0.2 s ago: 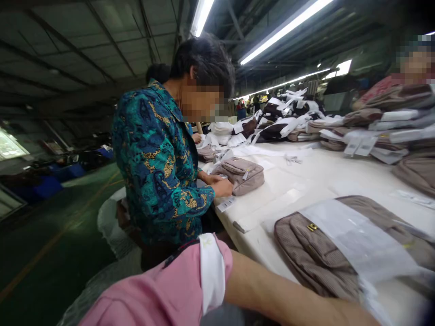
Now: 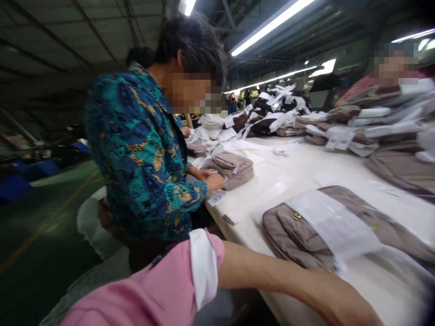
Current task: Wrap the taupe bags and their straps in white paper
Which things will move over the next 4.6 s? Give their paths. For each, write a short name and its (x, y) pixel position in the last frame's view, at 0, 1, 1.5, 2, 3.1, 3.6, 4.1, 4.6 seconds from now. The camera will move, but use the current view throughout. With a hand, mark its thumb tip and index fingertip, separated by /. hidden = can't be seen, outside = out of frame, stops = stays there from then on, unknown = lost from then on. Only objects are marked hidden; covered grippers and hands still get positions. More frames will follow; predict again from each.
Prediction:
taupe bag with white paper band and wrapped strap: (333, 231) (330, 227) (327, 225) (329, 225) (340, 206) (340, 202) (338, 204) (338, 216)
small white paper sheet: hidden (350, 317) outside outside stops

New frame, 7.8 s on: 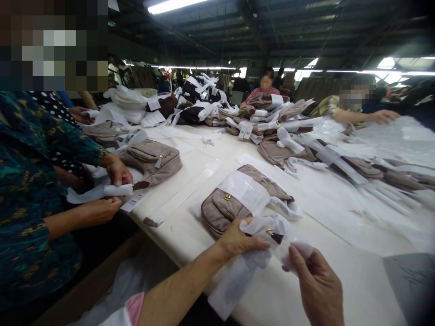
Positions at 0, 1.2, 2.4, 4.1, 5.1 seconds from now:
small white paper sheet: (280, 243) (273, 247) (262, 240) (263, 256) (252, 250)
left hand: (272, 247)/(272, 229) (277, 251)/(276, 245) (266, 256)/(265, 255) (256, 280)/(266, 247) (258, 254)/(258, 252)
right hand: (289, 248)/(289, 248) (278, 262)/(297, 243) (270, 237)/(269, 231) (268, 246)/(263, 246) (263, 245)/(260, 243)

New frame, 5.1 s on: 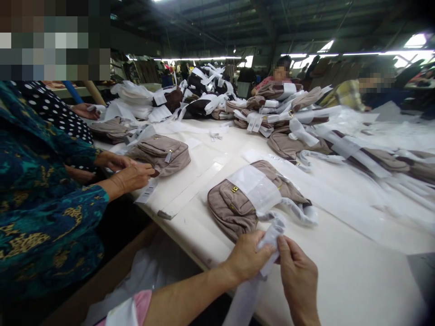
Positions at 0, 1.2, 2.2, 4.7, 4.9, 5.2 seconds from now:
taupe bag with white paper band and wrapped strap: (253, 194) (253, 192) (256, 190) (253, 184) (259, 186) (260, 183)
small white paper sheet: (270, 244) (254, 242) (250, 233) (242, 226) (243, 225) (241, 222)
left hand: (275, 248)/(273, 246) (260, 241)/(263, 245) (259, 242)/(256, 238) (246, 221)/(248, 224) (242, 217)/(246, 219) (241, 214)/(246, 218)
right hand: (279, 239)/(275, 237) (263, 235)/(265, 246) (256, 230)/(262, 237) unknown

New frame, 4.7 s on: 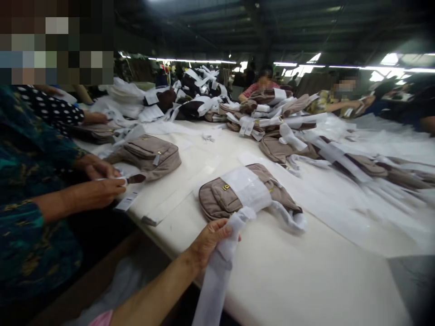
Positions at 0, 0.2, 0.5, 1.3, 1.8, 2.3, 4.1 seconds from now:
small white paper sheet: (231, 235) (232, 235) (230, 232) (233, 230) (251, 238) (255, 247) (247, 220)
left hand: (235, 231)/(237, 233) (231, 226)/(235, 228) (230, 223)/(235, 227) (230, 225)/(237, 231) (250, 250)/(251, 241) (258, 258)/(251, 250) (253, 216)/(256, 218)

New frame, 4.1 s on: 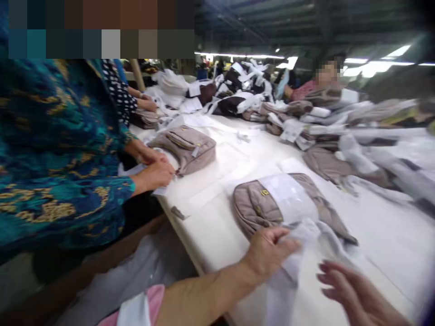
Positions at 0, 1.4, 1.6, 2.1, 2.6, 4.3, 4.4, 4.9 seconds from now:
taupe bag with white paper band and wrapped strap: (288, 206) (296, 210) (300, 209) (300, 208) (303, 207) (304, 212) (305, 212) (311, 215)
small white paper sheet: (298, 249) (301, 257) (304, 264) (309, 263) (309, 255) (320, 255) stops
left hand: (311, 248)/(309, 249) (304, 265)/(301, 250) (303, 273)/(305, 256) (304, 271)/(305, 254) (307, 268)/(306, 252) (328, 272)/(315, 254) (327, 271)/(314, 253) (332, 271)/(316, 255)
right hand: (318, 280)/(314, 271) (306, 277)/(306, 274) (306, 275)/(307, 278) (308, 277)/(304, 284) (312, 271)/(305, 262) unknown

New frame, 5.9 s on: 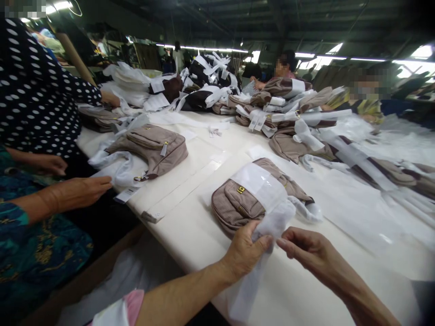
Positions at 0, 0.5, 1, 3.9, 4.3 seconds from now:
taupe bag with white paper band and wrapped strap: (257, 193) (255, 193) (261, 193) (275, 264) (271, 270)
left hand: (273, 237)/(271, 230) (270, 236)/(268, 232) (265, 229)/(264, 229) (277, 255)/(280, 244) outside/(317, 309)
right hand: (279, 241)/(290, 256) (274, 241)/(285, 256) (282, 243)/(274, 241) (381, 266)/(348, 251) (390, 276)/(355, 253)

